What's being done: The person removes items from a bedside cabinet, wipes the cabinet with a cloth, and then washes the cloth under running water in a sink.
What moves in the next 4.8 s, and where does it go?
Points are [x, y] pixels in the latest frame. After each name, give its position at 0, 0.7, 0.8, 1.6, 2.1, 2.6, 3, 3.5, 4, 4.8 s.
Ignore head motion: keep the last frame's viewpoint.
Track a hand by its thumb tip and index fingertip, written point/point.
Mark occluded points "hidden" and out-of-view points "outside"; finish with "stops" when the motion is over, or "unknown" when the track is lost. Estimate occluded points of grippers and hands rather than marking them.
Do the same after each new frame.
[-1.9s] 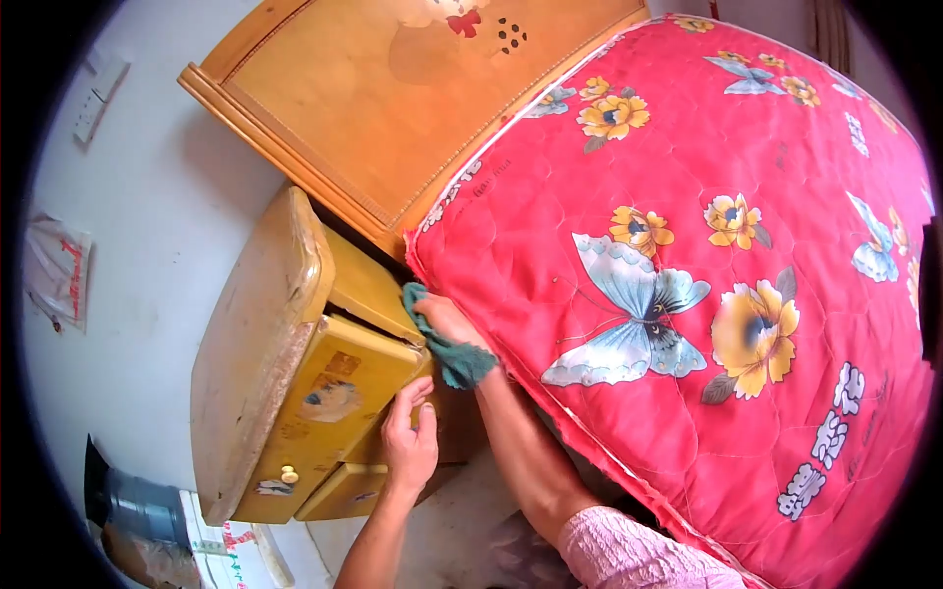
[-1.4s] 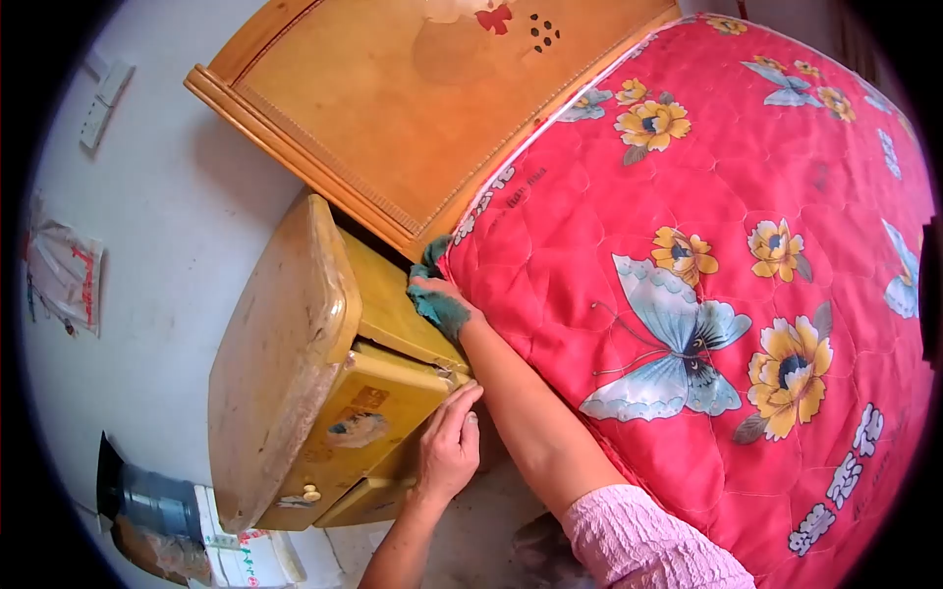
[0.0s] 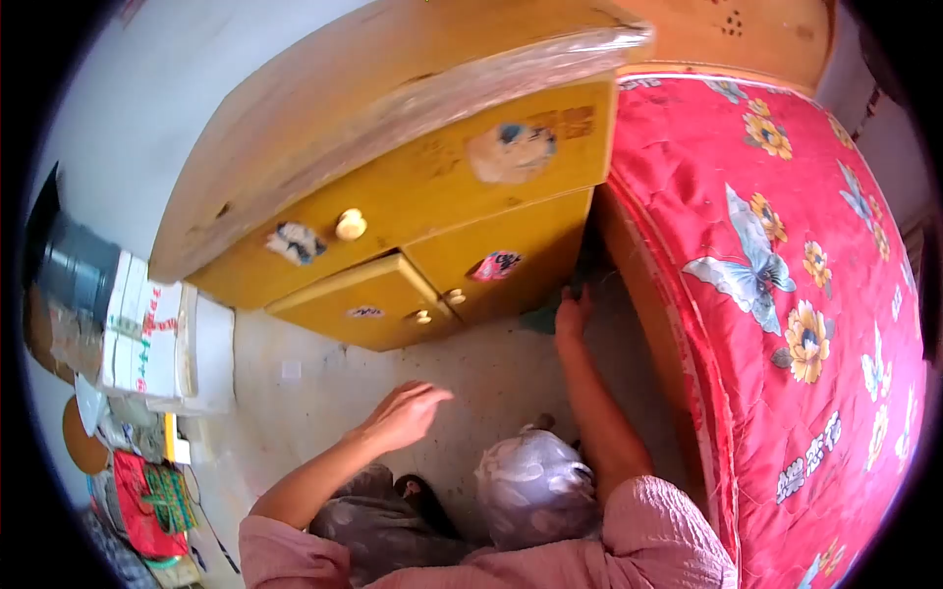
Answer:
green cleaning cloth: [551, 311] [459, 346] [405, 362] [323, 326] [304, 286] [203, 230] [221, 209] [341, 356] [368, 407] [281, 441]
clear plastic bag with yellow label and red print: hidden [316, 491] [316, 491] [316, 491] [316, 491] [316, 491] [316, 491] [316, 491] [322, 515] [314, 553]
left hand: [434, 406]/[449, 396] [377, 438]/[382, 430] [375, 439]/[378, 430] [344, 359]/[328, 348] [315, 315]/[316, 307] [224, 266]/[224, 241] [224, 229]/[233, 206] [342, 356]/[348, 358] [323, 508]/[319, 498] [284, 485]/[289, 486]
right hand: [564, 285]/[578, 276] [461, 332]/[458, 333] [411, 354]/[410, 350] [369, 345]/[372, 340] [361, 362]/[362, 353] [288, 347]/[288, 347] [285, 340]/[281, 342] [340, 360]/[345, 366] [350, 381]/[350, 386] [271, 413]/[273, 431]

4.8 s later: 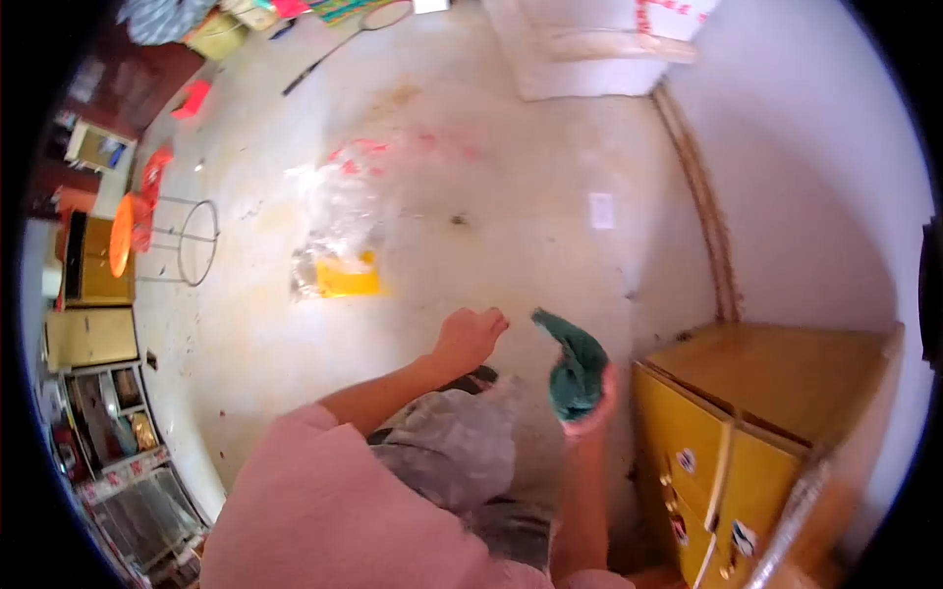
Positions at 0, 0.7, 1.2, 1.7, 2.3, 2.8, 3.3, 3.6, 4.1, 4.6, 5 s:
green cleaning cloth: [576, 373] [402, 509] hidden hidden hidden hidden hidden hidden hidden hidden hidden
left hand: [496, 327]/[494, 325] [318, 419]/[324, 400] unknown
right hand: [614, 367]/[584, 347] [488, 481]/[488, 438] unknown

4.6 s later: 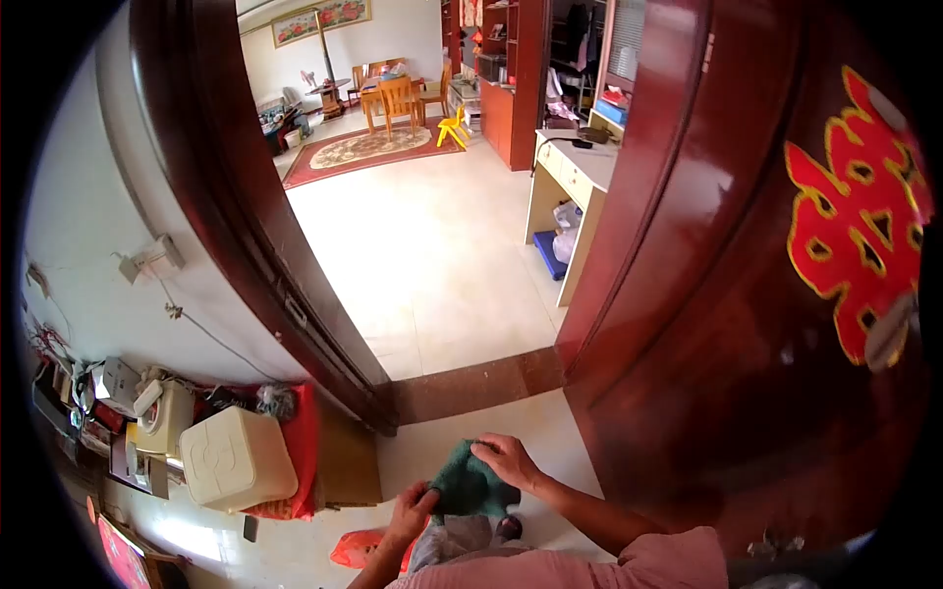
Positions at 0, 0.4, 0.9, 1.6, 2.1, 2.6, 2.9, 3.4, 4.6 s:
green cleaning cloth: [470, 484] [442, 326] [454, 199] [459, 122] [491, 104] [506, 93] [542, 90] [592, 104] [683, 138]
left hand: [435, 494]/[437, 497] [436, 332]/[430, 336] [447, 192]/[441, 193] [456, 130]/[457, 137] [488, 105]/[488, 106] [511, 96]/[512, 97] [542, 97]/[544, 98] [579, 104]/[583, 107] [686, 142]/[683, 146]
right hand: [473, 451]/[473, 452] [447, 333]/[445, 325] [469, 220]/[469, 223] [458, 121]/[459, 125] [502, 109]/[501, 112] [520, 106]/[519, 109] [544, 91]/[542, 94] [597, 107]/[599, 108] [690, 141]/[689, 144]

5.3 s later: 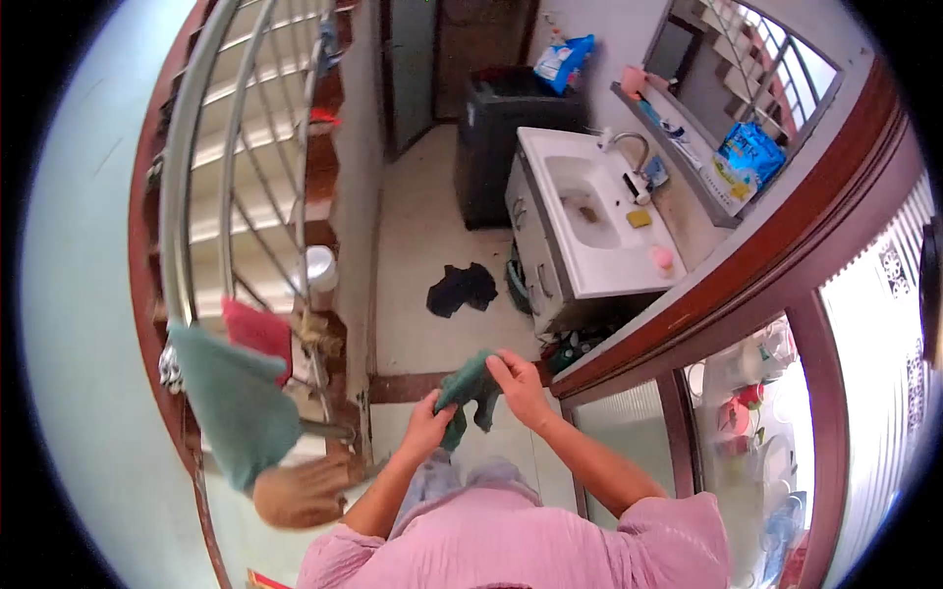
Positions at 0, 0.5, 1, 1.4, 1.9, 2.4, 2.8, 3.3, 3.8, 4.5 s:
green cleaning cloth: [467, 393] [541, 194] [578, 170] [578, 188] [585, 174] [592, 187] [590, 190] [595, 177] stops
left hand: [453, 405]/[454, 401] [527, 190]/[530, 183] [552, 178]/[567, 172] [547, 159]/[555, 159] [583, 185]/[579, 193] [595, 192]/[592, 192] [583, 194]/[589, 192] [593, 197]/[597, 197] [591, 186]/[588, 187] [593, 198]/[594, 199]
right hand: [493, 359]/[487, 363] [565, 212]/[556, 217] [600, 216]/[608, 207] [567, 216]/[578, 214] [594, 185]/[591, 189] [589, 210]/[585, 213] [583, 217]/[594, 211] [600, 200]/[596, 202] [602, 206]/[601, 211] [599, 208]/[595, 206]

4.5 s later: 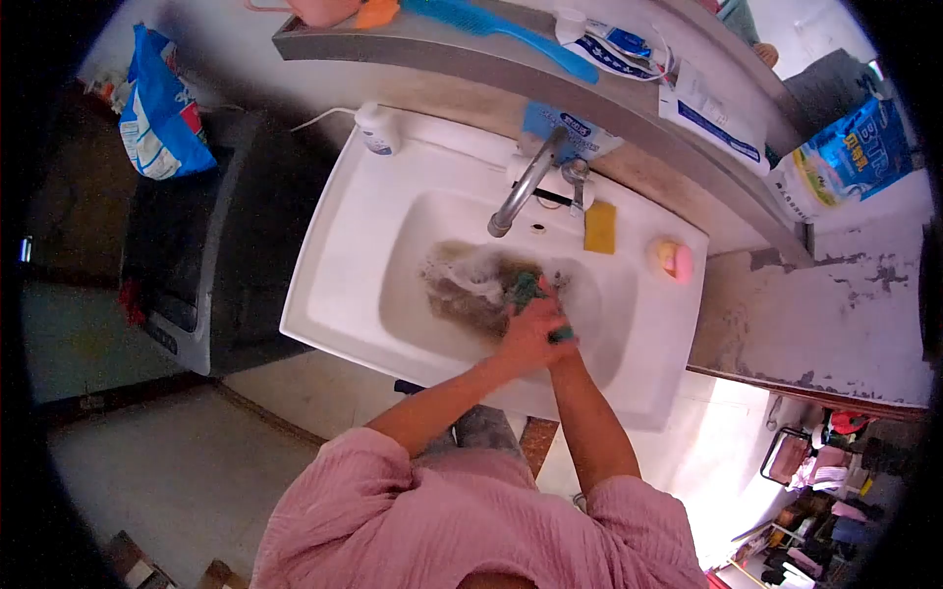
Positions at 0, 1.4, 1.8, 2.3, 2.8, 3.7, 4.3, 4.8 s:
green cleaning cloth: [536, 303] [537, 313] [504, 306] [509, 321] [501, 299] [518, 304] [395, 276] [401, 296]
left hand: [568, 339]/[557, 325] [561, 334]/[549, 321] [494, 278]/[502, 270] [509, 288]/[498, 280] [460, 285]/[456, 266] [510, 279]/[496, 290] [375, 272]/[378, 265] [385, 289]/[387, 287]
right hand: [545, 289]/[526, 282] [545, 282]/[527, 284] [531, 279]/[517, 273] [526, 284]/[517, 283] [542, 291]/[550, 288] [534, 280]/[518, 281] [510, 300]/[512, 287] [504, 302]/[507, 289]

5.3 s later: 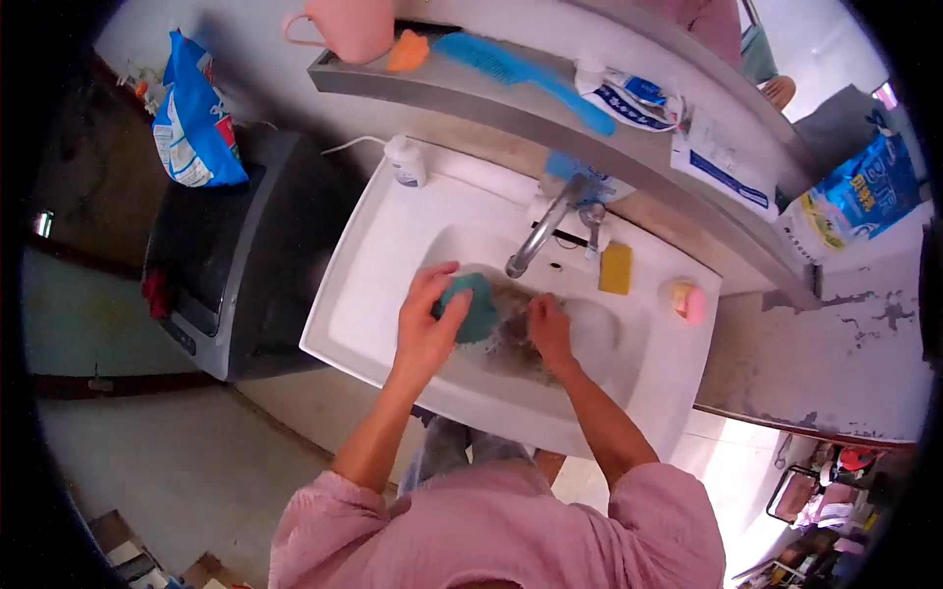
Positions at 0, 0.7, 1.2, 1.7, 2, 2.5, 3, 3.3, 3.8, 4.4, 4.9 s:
green cleaning cloth: [469, 306] [502, 302] [515, 308] [497, 298] [509, 301] [500, 305] [503, 276] [487, 279] [504, 309] [491, 313] [467, 282]
left hand: [463, 292]/[459, 290] [505, 275]/[497, 282] [521, 299]/[513, 289] [503, 282]/[497, 263] [506, 296]/[506, 286] [499, 288]/[493, 280] [504, 270]/[500, 262] [505, 286]/[500, 267] [510, 311]/[502, 279] [493, 279]/[486, 281] [434, 234]/[432, 227]
right hand: [534, 310]/[539, 301] [573, 234]/[568, 244] [516, 304]/[508, 294] [507, 293]/[494, 284] [525, 283]/[508, 277] [521, 268]/[516, 263] [533, 249]/[529, 239] [518, 286]/[505, 280] [523, 276]/[500, 270] [499, 289]/[501, 284] [514, 303]/[520, 288]

